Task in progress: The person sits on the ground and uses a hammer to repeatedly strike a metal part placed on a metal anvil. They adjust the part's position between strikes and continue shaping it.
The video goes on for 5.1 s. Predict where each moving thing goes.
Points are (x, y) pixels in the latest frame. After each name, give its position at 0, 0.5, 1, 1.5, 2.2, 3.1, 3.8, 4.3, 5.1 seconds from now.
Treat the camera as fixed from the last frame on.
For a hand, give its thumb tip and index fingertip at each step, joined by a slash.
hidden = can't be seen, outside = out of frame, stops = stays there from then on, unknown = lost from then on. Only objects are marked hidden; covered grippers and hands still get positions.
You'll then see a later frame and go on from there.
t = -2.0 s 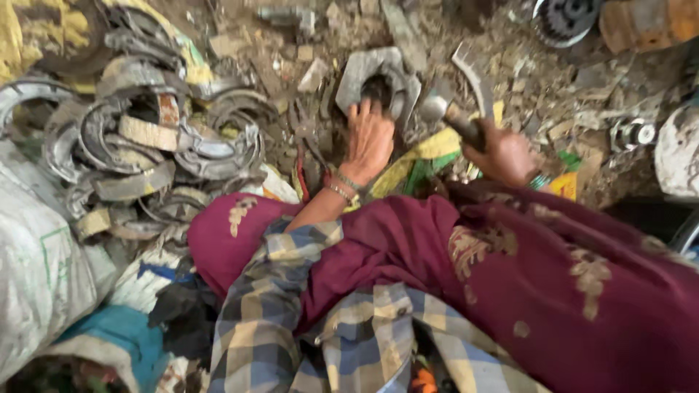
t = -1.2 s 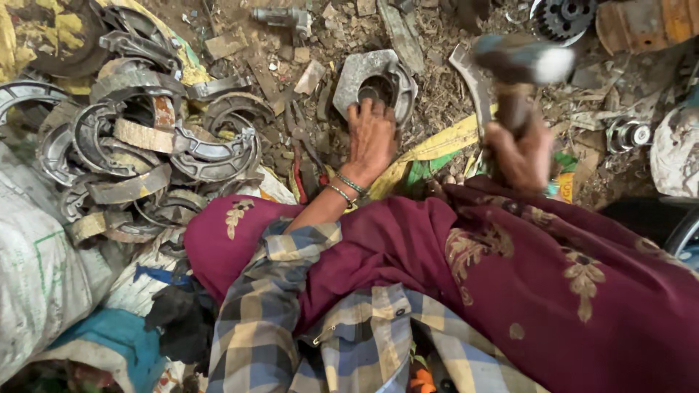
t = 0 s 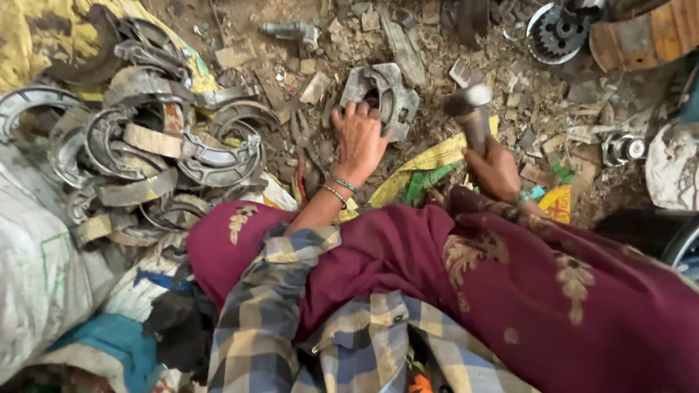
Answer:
short-handled steel hammer: (473, 118) (540, 130) (641, 122) (479, 122) (467, 122) (449, 145) (454, 144) (560, 133) (633, 166)
curved metal brake shoe: (386, 94) (404, 103) (403, 99) (397, 99) (408, 97) (397, 95) (404, 93) stops
left hand: (393, 138)/(378, 124) (391, 138)/(389, 124) (404, 137)/(388, 123) (399, 134)/(385, 120) (396, 139)/(393, 122) (396, 133)/(384, 121) (389, 134)/(386, 127) stops
right hand: (468, 145)/(478, 142) (501, 145)/(497, 143) (565, 143)/(562, 126) (473, 155)/(482, 152) (463, 157)/(473, 145) (449, 178)/(464, 165) (452, 172)/(465, 162) (519, 160)/(513, 166) (562, 174)/(560, 142)

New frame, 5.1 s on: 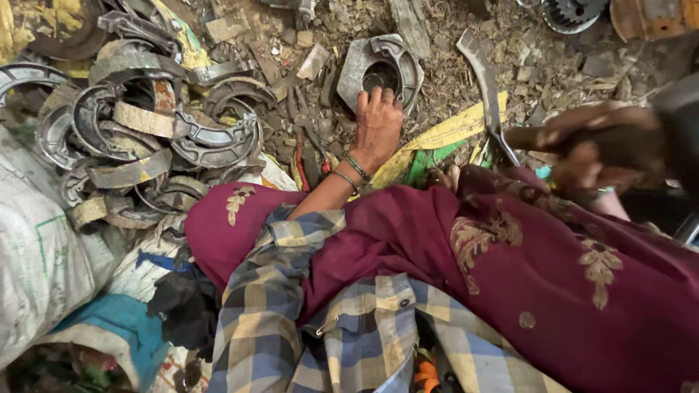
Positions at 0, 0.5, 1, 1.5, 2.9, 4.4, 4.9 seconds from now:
short-handled steel hammer: (650, 144) (583, 97) (480, 106) (466, 124) (454, 129) (462, 130) (461, 126)
curved metal brake shoe: (407, 71) (409, 69) (410, 67) (410, 70) (386, 91) (412, 89) (414, 87)
left hand: (394, 113)/(394, 108) (395, 114)/(395, 109) (397, 111)/(395, 108) (392, 110)/(392, 104) (374, 66)/(375, 84) (391, 111)/(390, 101) (393, 115)/(394, 104)
right hand: (573, 153)/(572, 119) (540, 132)/(540, 109) (473, 140)/(483, 131) (465, 152)/(476, 136) (453, 146)/(446, 148) (465, 154)/(459, 160) (463, 156)/(463, 153)

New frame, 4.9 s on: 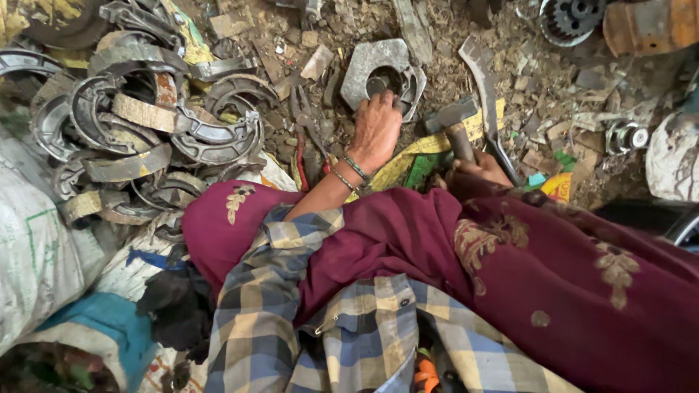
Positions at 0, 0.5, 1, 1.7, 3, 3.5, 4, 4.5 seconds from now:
short-handled steel hammer: (457, 132) (560, 100) (658, 89) (694, 84) (647, 117) (484, 113) (563, 112) (545, 126)
curved metal brake shoe: (412, 92) (412, 93) (410, 94) (409, 94) (408, 87) (409, 89) (375, 72) (369, 53)
curved sickle-like blade: (488, 107) (488, 107) (488, 107) (488, 107) (488, 107) (488, 107) (488, 107) (504, 116)
left hand: (391, 119)/(392, 108) (391, 120)/(394, 115) (389, 120)/(391, 117) (389, 119)/(391, 112) (387, 117)/(388, 106) (390, 120)/(392, 111) (364, 86)/(361, 71) (362, 72)/(350, 52)
right hand: (458, 162)/(457, 159) (510, 138)/(525, 110) (559, 137)/(592, 113) (580, 146)/(593, 132) (587, 158)/(619, 126) (472, 145)/(493, 127) (542, 124)/(549, 136) (487, 147)/(502, 140)

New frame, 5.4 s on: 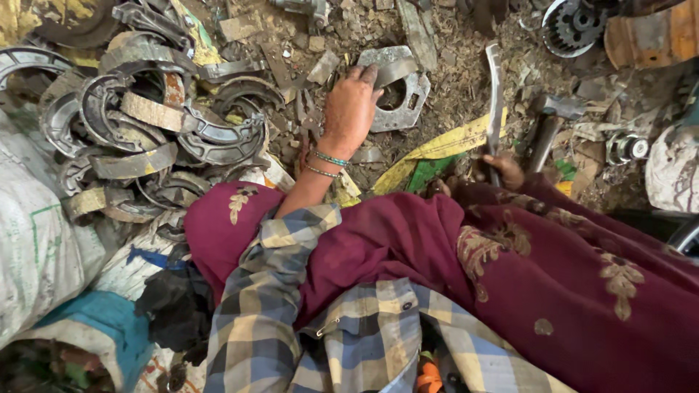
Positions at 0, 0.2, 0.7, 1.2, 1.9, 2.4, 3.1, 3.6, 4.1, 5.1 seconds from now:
curved metal brake shoe: (390, 72) (396, 74) (400, 73) (400, 75) (401, 79) (404, 80) (407, 92) (407, 91) (406, 94) (409, 100)
curved sickle-like blade: (495, 115) (486, 118) (672, 78) (639, 62) (680, 91) (617, 31) (644, 121) (673, 93) (597, 38) (454, 82)
left hand: (380, 93)/(374, 67) (386, 91)/(381, 65) (390, 92)/(384, 66) (393, 93)/(385, 74) (391, 97)/(386, 79) (392, 100)/(387, 78) (392, 105)/(390, 91) (393, 106)/(390, 92) (387, 107)/(389, 96) (393, 112)/(393, 97)
right hand: (477, 154)/(474, 156) (465, 157)/(462, 164) (597, 88)/(585, 74) (604, 84)/(566, 97) (634, 89)/(611, 79) (544, 85)/(549, 78) (575, 103)/(547, 97) (618, 93)/(591, 81) (560, 94)/(550, 90) (461, 135)/(471, 133)

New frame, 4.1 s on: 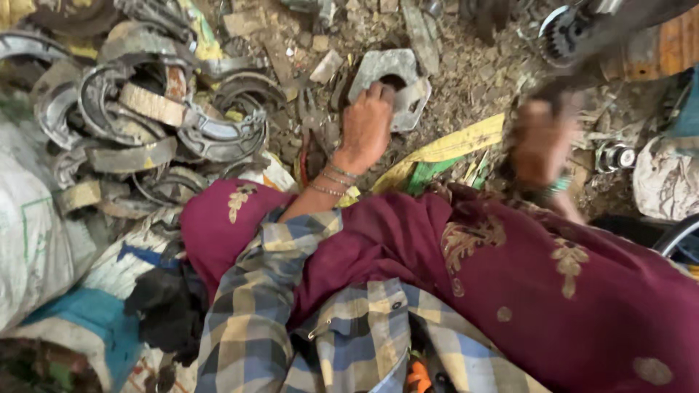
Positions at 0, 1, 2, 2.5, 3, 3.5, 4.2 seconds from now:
curved sickle-like blade: (595, 49) (454, 86) (592, 143) (627, 161) (657, 124) (600, 74) (461, 108)
left hand: (386, 110)/(387, 98) (391, 114)/(392, 99) (399, 120)/(398, 106) (395, 118)/(396, 103) (395, 118)/(397, 104) (392, 116)/(396, 104) (399, 124)/(396, 88)
right hand: (553, 103)/(544, 98) (456, 139)/(465, 138) (483, 141)/(487, 135) (532, 138)/(526, 132) (571, 127)/(563, 111) (531, 126)/(531, 119) (466, 147)/(472, 138)

